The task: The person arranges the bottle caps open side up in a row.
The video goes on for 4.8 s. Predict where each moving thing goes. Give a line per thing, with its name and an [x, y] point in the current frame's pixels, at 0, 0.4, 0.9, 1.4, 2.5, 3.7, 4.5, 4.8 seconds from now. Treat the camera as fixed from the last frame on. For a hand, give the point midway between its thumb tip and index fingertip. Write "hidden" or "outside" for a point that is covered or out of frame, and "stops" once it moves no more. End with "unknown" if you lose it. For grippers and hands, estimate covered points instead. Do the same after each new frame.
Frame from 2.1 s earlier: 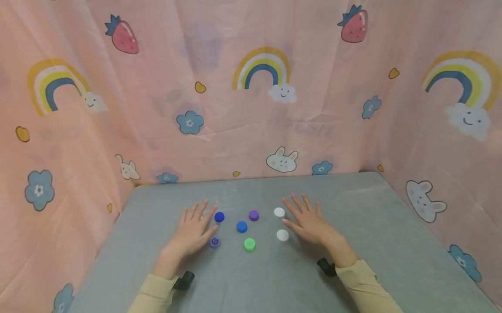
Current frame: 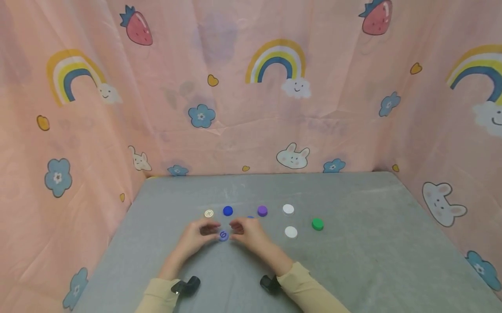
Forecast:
lavender bottle cap with dark logo: [224, 235] [223, 235] [222, 235] [222, 235] [219, 238] [215, 244] stops
left hand: [229, 230] [230, 233] [230, 234] [230, 235] [226, 237] [221, 241] stops
right hand: [237, 230] [232, 233] [232, 234] [232, 236] [228, 237] [223, 244] [224, 241] [223, 240]

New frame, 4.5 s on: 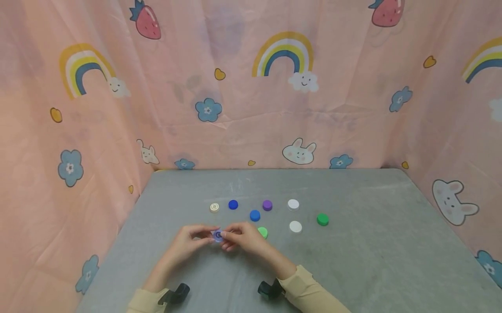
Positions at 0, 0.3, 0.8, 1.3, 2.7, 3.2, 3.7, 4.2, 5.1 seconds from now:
lavender bottle cap with dark logo: [218, 236] [217, 235] [215, 238] [213, 239] [197, 249] [194, 250] stops
left hand: [225, 233] [225, 233] [223, 236] [220, 238] [204, 247] [200, 248] [199, 248] [199, 249] [206, 218]
right hand: [229, 234] [228, 233] [226, 237] [223, 239] [209, 250] [207, 251] [206, 251] [207, 251] [221, 221]

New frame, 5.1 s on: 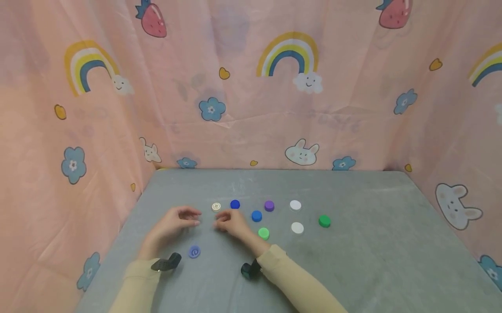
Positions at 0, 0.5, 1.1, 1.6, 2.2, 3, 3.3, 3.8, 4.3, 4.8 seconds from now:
cream bottle cap with printed top: [217, 207] [217, 207] [216, 207] [215, 207] [214, 209] [216, 215] [217, 218] [217, 224] [217, 231] [218, 234]
left hand: [209, 217] [217, 207] [222, 207] [223, 208] [223, 209] [224, 215] [225, 218] [224, 224] [224, 231] [225, 234]
right hand: [223, 220] [227, 210] [226, 210] [227, 211] [226, 212] [224, 214] [226, 217] [227, 223] [227, 230] [227, 233]

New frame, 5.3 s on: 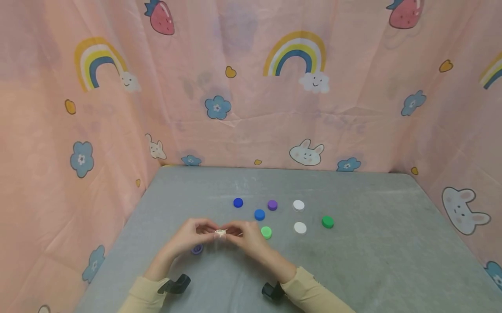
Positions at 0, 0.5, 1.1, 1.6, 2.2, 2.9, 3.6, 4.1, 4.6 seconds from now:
right hand: [229, 231] [229, 230] [231, 228] [231, 229] [230, 231] [228, 230] [226, 234] [225, 235] [224, 240]

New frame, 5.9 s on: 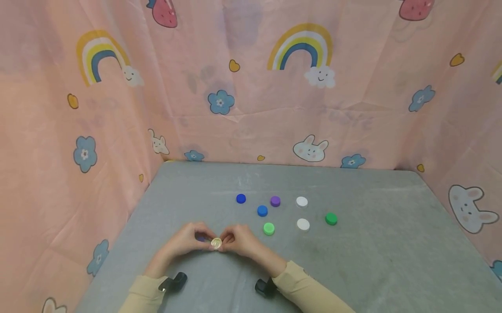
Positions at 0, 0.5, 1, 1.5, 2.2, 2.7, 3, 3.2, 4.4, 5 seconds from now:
light green bottle cap: [269, 229] [269, 229] [269, 229] [269, 229] [269, 229] [269, 229] [269, 229] [269, 229] [263, 228] [258, 229]
left hand: [224, 242] [225, 243] [232, 231] [251, 225] [270, 226] [275, 229] [275, 230] [275, 230] [271, 230] [266, 229]
right hand: [228, 244] [229, 245] [237, 234] [258, 224] [278, 224] [279, 229] [278, 230] [278, 230] [271, 230] [266, 230]

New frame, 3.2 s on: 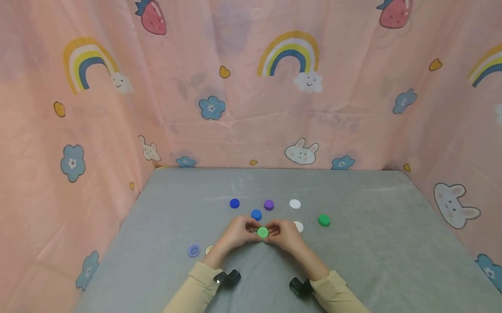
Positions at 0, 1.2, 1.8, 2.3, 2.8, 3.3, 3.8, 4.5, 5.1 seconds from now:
light green bottle cap: [263, 232] [258, 232] [253, 232] [249, 232] [248, 230] [247, 233] [246, 233] [242, 229] [241, 231]
left hand: [269, 234] [265, 233] [260, 233] [256, 231] [253, 230] [253, 232] [253, 232] [247, 229] [246, 231]
right hand: [272, 233] [265, 233] [261, 233] [258, 232] [257, 230] [256, 231] [255, 230] [251, 229] [249, 232]

